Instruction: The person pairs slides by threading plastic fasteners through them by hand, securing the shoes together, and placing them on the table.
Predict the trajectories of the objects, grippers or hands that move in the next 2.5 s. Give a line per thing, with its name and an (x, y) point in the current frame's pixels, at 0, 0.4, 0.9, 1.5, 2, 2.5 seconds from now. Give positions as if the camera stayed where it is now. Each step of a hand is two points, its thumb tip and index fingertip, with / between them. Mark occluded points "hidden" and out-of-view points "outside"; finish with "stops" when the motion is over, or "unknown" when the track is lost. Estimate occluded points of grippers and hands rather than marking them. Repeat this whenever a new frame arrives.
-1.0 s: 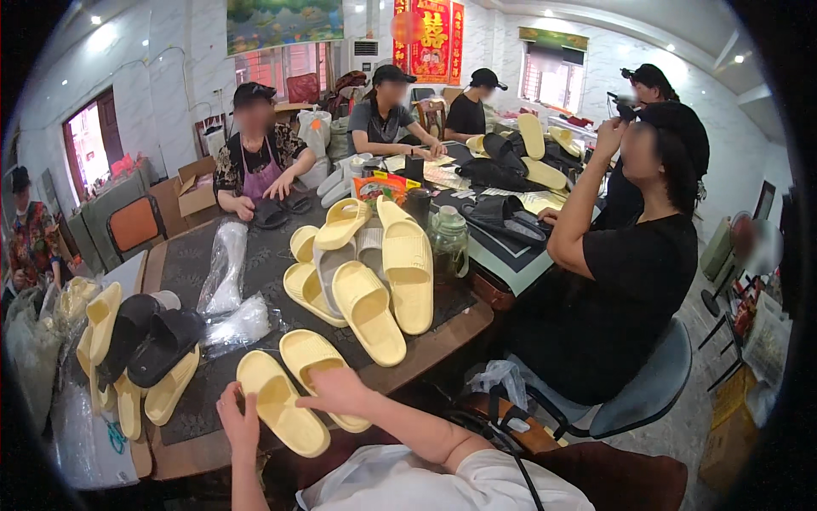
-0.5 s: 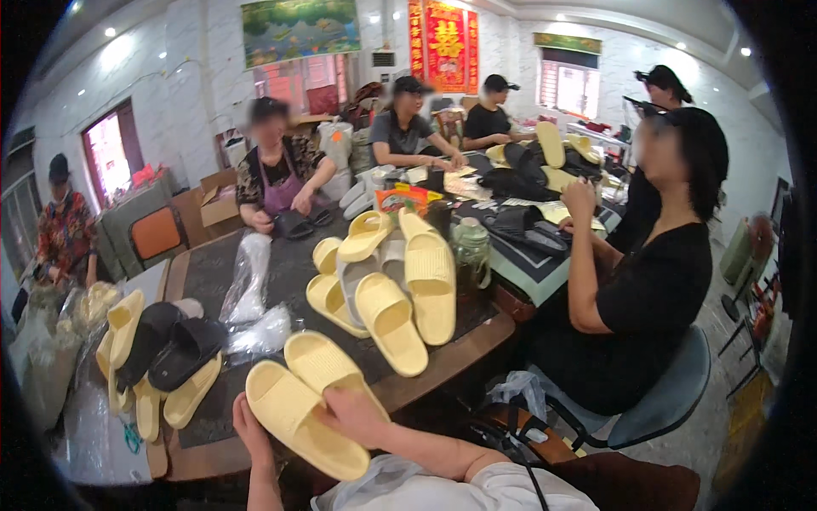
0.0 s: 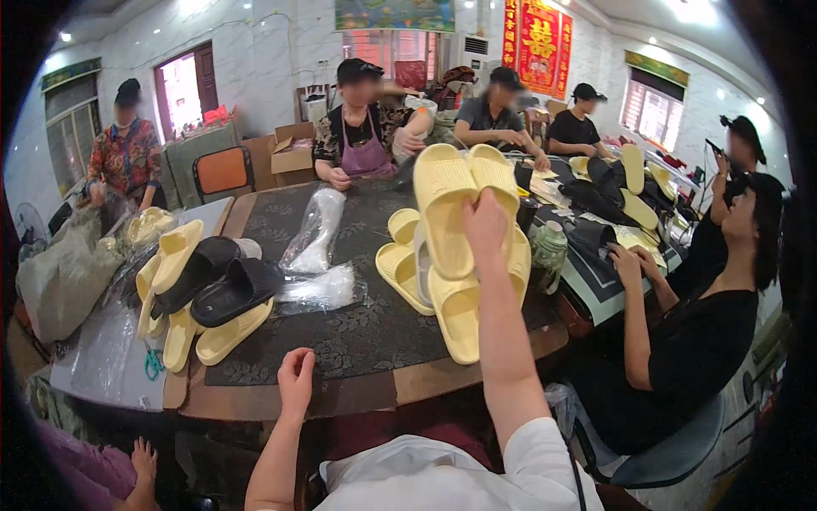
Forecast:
pair of yellow slides: (466, 202) (465, 219) stops
yellow slide: (176, 253) (176, 253) (171, 253) (131, 230) (345, 300) (386, 339)
yellow slide: (147, 286) (147, 286) (142, 310) hidden hidden (333, 339)
left hand: (310, 355)/(311, 354) (314, 357)/(312, 354) (191, 262)/(154, 250) (168, 278)/(136, 269) (344, 367)/(312, 332) (336, 325)/(330, 295)
right hand: (468, 196)/(479, 204) (429, 258)/(436, 239) (371, 335)/(367, 334) (370, 336)/(367, 334) (410, 296)/(385, 288) (404, 299)/(408, 290)

